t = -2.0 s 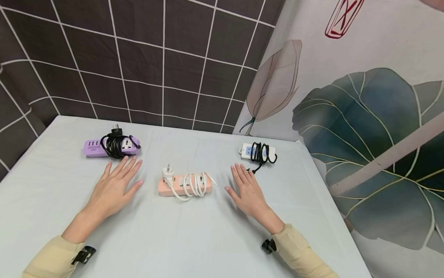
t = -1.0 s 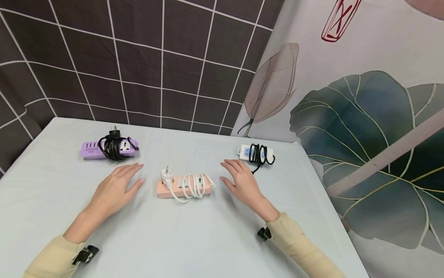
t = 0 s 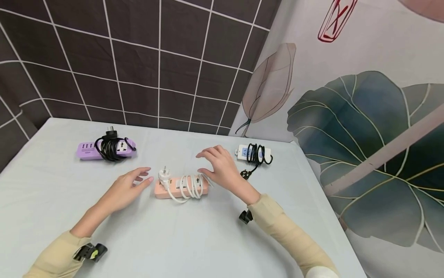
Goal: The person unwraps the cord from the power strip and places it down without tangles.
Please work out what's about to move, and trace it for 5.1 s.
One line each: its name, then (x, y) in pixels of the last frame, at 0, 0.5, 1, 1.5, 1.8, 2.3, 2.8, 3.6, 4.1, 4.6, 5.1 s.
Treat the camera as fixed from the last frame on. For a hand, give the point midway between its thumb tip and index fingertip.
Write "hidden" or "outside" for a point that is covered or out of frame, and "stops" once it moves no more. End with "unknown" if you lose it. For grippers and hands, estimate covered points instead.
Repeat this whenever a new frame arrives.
left hand: (152, 173) (157, 177) (160, 182) (164, 185) (164, 185) (163, 187) (162, 185) (172, 187) (174, 187) (174, 187) (178, 188)
right hand: (199, 164) (185, 165) (171, 168) (164, 174) (163, 175) (162, 179) (165, 181) (170, 181) (175, 181) (184, 182) (190, 188)

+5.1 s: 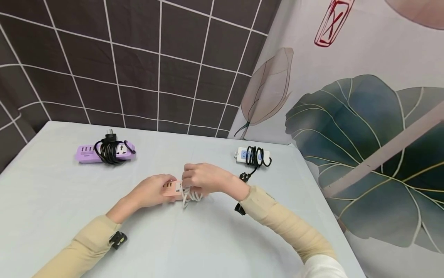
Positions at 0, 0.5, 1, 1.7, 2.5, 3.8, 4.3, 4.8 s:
pink power strip with white cord: (182, 192) (183, 190) (183, 190) (183, 190) (184, 190) (185, 182) (183, 181) (182, 182)
right hand: (190, 190) (195, 192) (202, 200) (209, 211) (205, 214) (208, 202) (211, 198) (211, 193)

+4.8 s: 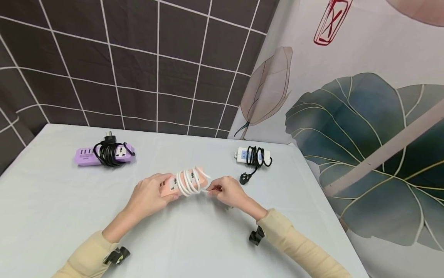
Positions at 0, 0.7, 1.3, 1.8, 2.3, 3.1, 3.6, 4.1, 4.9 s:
pink power strip with white cord: (182, 184) (183, 189) (182, 193) (182, 194) (181, 195) (180, 195) (180, 193) (178, 191) (176, 188)
left hand: (176, 186) (178, 190) (178, 195) (178, 197) (177, 198) (176, 197) (174, 195) (173, 193) (169, 191)
right hand: (211, 194) (215, 187) (211, 182) (212, 179) (213, 178) (216, 179) (218, 181) (221, 184) (226, 192)

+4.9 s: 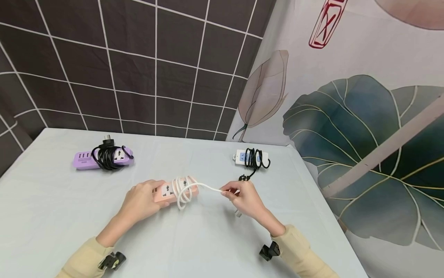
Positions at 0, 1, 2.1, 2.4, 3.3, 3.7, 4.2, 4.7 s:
right hand: (224, 194) (231, 204) (238, 203) (240, 200) (239, 208) (237, 207) (225, 202) (199, 207)

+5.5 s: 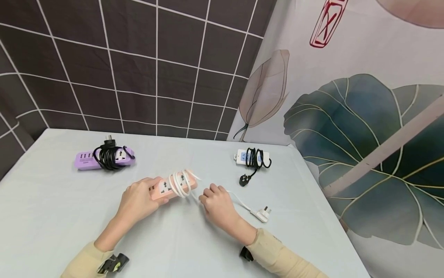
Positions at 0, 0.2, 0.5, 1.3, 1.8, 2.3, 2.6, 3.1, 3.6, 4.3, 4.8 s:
pink power strip with white cord: (173, 185) (173, 185) (173, 185) (176, 184) (175, 186) (177, 190) (175, 189) (173, 188) (171, 186) (166, 181) (165, 181)
right hand: (206, 202) (208, 199) (211, 195) (215, 189) (217, 184) (220, 180) (223, 178) (228, 182) (232, 189) (240, 200) (238, 208)

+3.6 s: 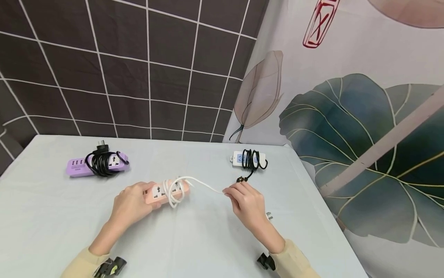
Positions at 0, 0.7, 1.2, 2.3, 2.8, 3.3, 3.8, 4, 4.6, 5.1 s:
pink power strip with white cord: (166, 191) (161, 186) (159, 186) (157, 185) (157, 184) (158, 183) (160, 185) (160, 185) (161, 189) (163, 192)
left hand: (158, 194) (153, 191) (150, 191) (148, 190) (148, 190) (150, 189) (151, 190) (152, 191) (153, 193) (154, 196)
right hand: (228, 192) (237, 204) (235, 212) (226, 208) (218, 202) (194, 188) (190, 191) (191, 190) (194, 185) (197, 179)

